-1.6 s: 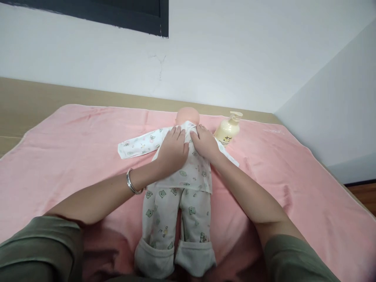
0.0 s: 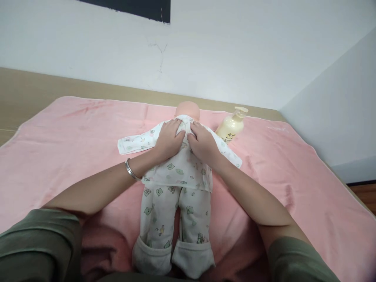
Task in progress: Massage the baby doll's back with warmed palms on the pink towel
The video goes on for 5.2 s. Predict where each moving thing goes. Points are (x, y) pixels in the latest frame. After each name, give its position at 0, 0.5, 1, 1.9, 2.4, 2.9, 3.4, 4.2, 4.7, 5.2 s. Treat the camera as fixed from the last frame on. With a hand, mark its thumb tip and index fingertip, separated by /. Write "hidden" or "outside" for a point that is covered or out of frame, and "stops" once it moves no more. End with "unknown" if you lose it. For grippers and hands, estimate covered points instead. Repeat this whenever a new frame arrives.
left hand: (182, 129)/(185, 127) (182, 133)/(185, 135) (183, 141)/(184, 133) (178, 126)/(179, 125) (181, 133)/(182, 135) (184, 137)/(186, 136) (177, 127)/(183, 121) (178, 130)/(182, 123) (179, 130)/(183, 122) unknown
right hand: (190, 133)/(184, 131) (190, 131)/(191, 122) (192, 129)/(191, 122) (184, 142)/(184, 130) (187, 135)/(190, 126) (189, 131)/(191, 122) (193, 133)/(182, 118) (190, 132)/(186, 117) (186, 134)/(184, 122) (212, 132)/(203, 112)

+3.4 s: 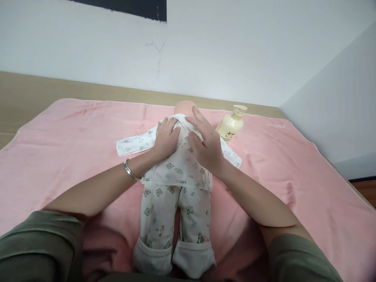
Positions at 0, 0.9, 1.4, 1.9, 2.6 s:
right hand: (191, 132)/(180, 117) (188, 132)/(184, 117) (185, 134)/(182, 121) (210, 131)/(200, 111) (229, 100)/(226, 107)

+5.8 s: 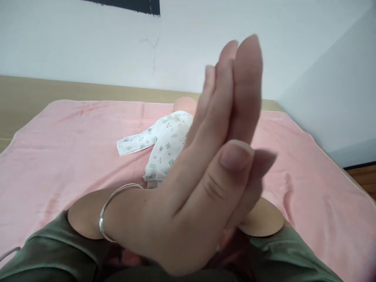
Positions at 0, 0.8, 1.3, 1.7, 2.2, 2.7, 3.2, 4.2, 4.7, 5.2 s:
baby doll in white patterned pajamas: (167, 161) (167, 161) (181, 169) (180, 171) (183, 169) (182, 169) (180, 169) stops

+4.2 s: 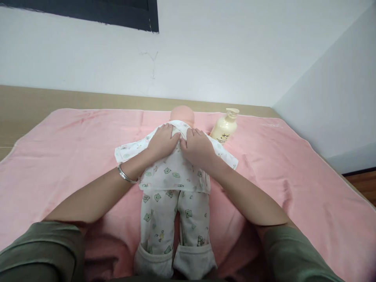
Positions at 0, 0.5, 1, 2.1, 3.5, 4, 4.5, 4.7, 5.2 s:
left hand: (177, 131)/(176, 132) (176, 133)/(176, 137) (180, 142)/(179, 139) (179, 130)/(175, 136) (178, 137)/(176, 139) (175, 139)/(176, 143) (178, 139)/(178, 139) (178, 138)/(177, 139) (177, 133)/(174, 137)
right hand: (182, 137)/(187, 134) (183, 135)/(187, 133) (183, 131)/(188, 124) (182, 134)/(187, 136) (186, 130)/(190, 136) (183, 129)/(189, 135) (186, 133)/(189, 140) (185, 131)/(189, 136) (182, 136)/(185, 132)

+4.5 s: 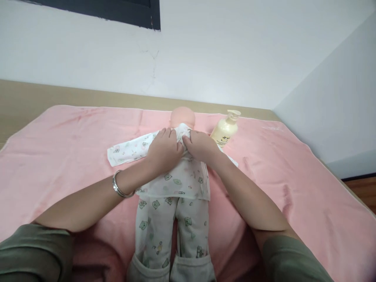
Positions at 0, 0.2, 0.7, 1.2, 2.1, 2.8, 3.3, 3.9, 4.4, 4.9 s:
left hand: (177, 141)/(177, 141) (177, 140)/(176, 141) (176, 134)/(173, 138) (178, 137)/(174, 140) (176, 134)/(173, 138) (174, 135)/(172, 141) (174, 140)/(172, 144) (174, 138)/(173, 142) (178, 142)/(176, 142) (173, 133)/(174, 136)
right hand: (185, 135)/(188, 142) (185, 132)/(189, 137) (181, 138)/(184, 133) (183, 132)/(186, 133) (180, 138)/(185, 138) (179, 142)/(184, 139) (180, 139)/(186, 135) (180, 139)/(186, 132) (183, 133)/(189, 129) (180, 136)/(184, 126)

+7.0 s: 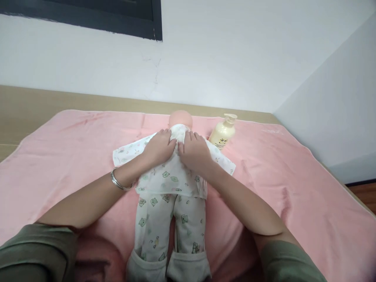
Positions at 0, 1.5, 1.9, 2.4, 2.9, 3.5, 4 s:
right hand: (179, 142)/(185, 133) (178, 142)/(182, 131) (178, 142)/(182, 131) (180, 140)/(182, 135) (184, 134)/(186, 136) (183, 135)/(186, 134) (182, 136)/(185, 133)

